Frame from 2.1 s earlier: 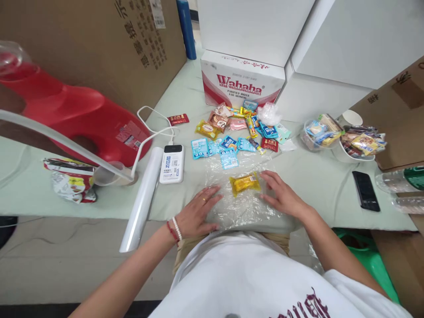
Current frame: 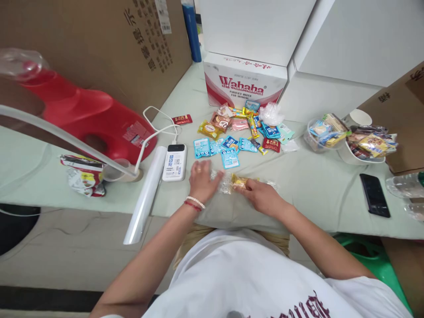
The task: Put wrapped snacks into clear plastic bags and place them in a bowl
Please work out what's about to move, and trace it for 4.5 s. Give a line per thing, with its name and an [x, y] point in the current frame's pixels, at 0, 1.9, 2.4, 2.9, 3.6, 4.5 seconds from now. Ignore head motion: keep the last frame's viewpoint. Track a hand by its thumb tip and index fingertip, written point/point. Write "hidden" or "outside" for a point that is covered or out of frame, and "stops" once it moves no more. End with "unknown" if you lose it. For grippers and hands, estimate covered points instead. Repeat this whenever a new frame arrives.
yellow wrapped cake snack: [241, 183] hidden [335, 122] stops
clear plastic bag: [237, 184] hidden [333, 122] stops
clear plastic bag: [271, 112] [271, 112] [271, 112] [266, 114] [245, 177] [246, 190]
left hand: [214, 172]/[211, 169] [215, 201]/[214, 190] [211, 205]/[208, 194] [209, 204]/[214, 203] [246, 184]/[239, 175] [240, 182]/[235, 186]

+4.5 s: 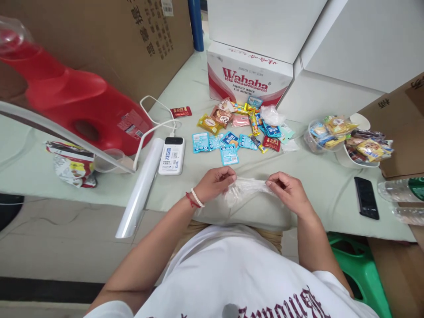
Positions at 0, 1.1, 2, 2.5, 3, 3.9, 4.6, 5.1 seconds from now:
clear plastic bag: [245, 188] [243, 184] [244, 185] [240, 184] [235, 183] [245, 194] [238, 191] [248, 201]
brown wrapped snack: [221, 116] [221, 116] [221, 116] [221, 116] [221, 116] [221, 116] [220, 116] [248, 170]
left hand: [240, 179]/[235, 183] [241, 175]/[239, 183] [240, 175]/[238, 181] [233, 173]/[233, 180] unknown
right hand: [267, 182]/[268, 185] [260, 190]/[262, 194] [250, 182]/[249, 186] [246, 184]/[250, 179] [259, 181]/[263, 181] [265, 180]/[269, 179] [227, 119]/[222, 113] [256, 168]/[256, 167]

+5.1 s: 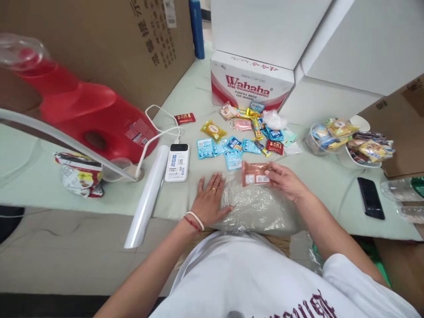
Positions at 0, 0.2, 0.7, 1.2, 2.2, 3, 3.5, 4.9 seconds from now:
clear plastic bag: [255, 205] [253, 206] [251, 203] [253, 203] [253, 191] [254, 185] [256, 186] [254, 189]
brown wrapped snack: [256, 174] [248, 181] [254, 187] [262, 188] [255, 192] [255, 192] [250, 188] [254, 189]
left hand: [232, 205]/[226, 179] [231, 206]/[225, 179] [231, 205]/[225, 179] [231, 204]/[236, 184] [228, 203]/[226, 203] [230, 187]/[229, 191] [233, 176]/[223, 158] [250, 185]/[241, 177]
right hand: [264, 172]/[263, 171] [254, 182]/[255, 174] [256, 193]/[249, 177] [263, 194]/[258, 181] [281, 209]/[273, 209] [274, 187]/[272, 190] [252, 169]/[252, 158] [265, 192]/[264, 193]

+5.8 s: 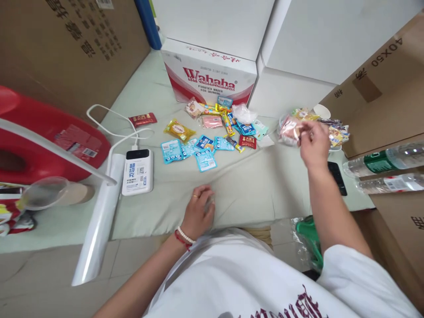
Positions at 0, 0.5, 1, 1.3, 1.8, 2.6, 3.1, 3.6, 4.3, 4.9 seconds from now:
clear plastic bag: [290, 131] [290, 120] [290, 120] [289, 119] [294, 117] stops
brown wrapped snack: [291, 131] [291, 119] [290, 119] [290, 118] [294, 116] stops
clear plastic bag: [243, 113] [243, 113] [243, 113] [243, 113] [244, 114] [219, 181] [217, 179] [216, 183] [219, 193] [212, 189]
left hand: [212, 203]/[217, 195] [207, 204]/[215, 198] [206, 206]/[216, 200] [207, 206]/[216, 201] [208, 205]/[216, 202] [216, 176]/[213, 176] [207, 183]/[204, 186] [213, 192]/[213, 196] [207, 191]/[204, 196] [172, 174]/[162, 174]
right hand: [309, 122]/[305, 115] [289, 116]/[289, 113] [296, 111]/[297, 114] [298, 117]/[297, 116] [255, 109]/[253, 107] [229, 180]/[227, 181] [249, 170]/[249, 176] [211, 196]/[218, 195] [232, 189]/[237, 192] [249, 190]/[253, 193]

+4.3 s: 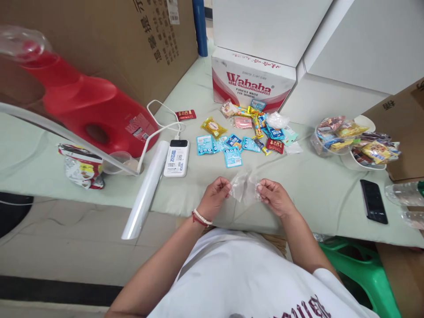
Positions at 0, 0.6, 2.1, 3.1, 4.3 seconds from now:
left hand: [233, 184]/[229, 189] [207, 163]/[198, 162] [252, 191]/[251, 194] [244, 188]/[244, 192] [217, 186]/[218, 186]
right hand: [257, 187]/[260, 192] [274, 191]/[275, 196] [272, 191]/[270, 194] [260, 191]/[262, 192] [254, 172]/[254, 176]

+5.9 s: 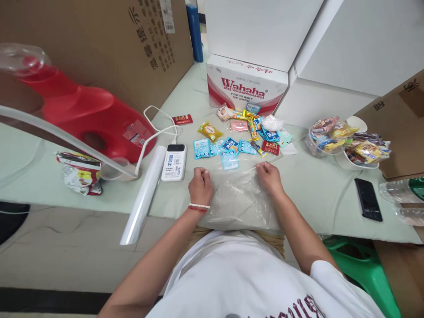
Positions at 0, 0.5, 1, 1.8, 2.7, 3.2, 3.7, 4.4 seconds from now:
clear plastic bag: [238, 196] [249, 194] [249, 189] [249, 190] [247, 190] [247, 193] [246, 194] [248, 207]
bunch of yellow candy bars: [246, 116] [246, 116] [246, 116] [246, 116] [236, 114] [246, 96] [235, 122] [239, 195]
left hand: [207, 173]/[207, 173] [228, 192]/[228, 176] [227, 199]/[224, 178] [229, 206]/[224, 180] stops
right hand: [255, 167]/[255, 172] [266, 167]/[267, 172] [261, 140]/[269, 132] [256, 127]/[253, 120] [236, 119]/[235, 113] [239, 102]/[243, 93] [232, 129]/[233, 122] [247, 203]/[240, 184]

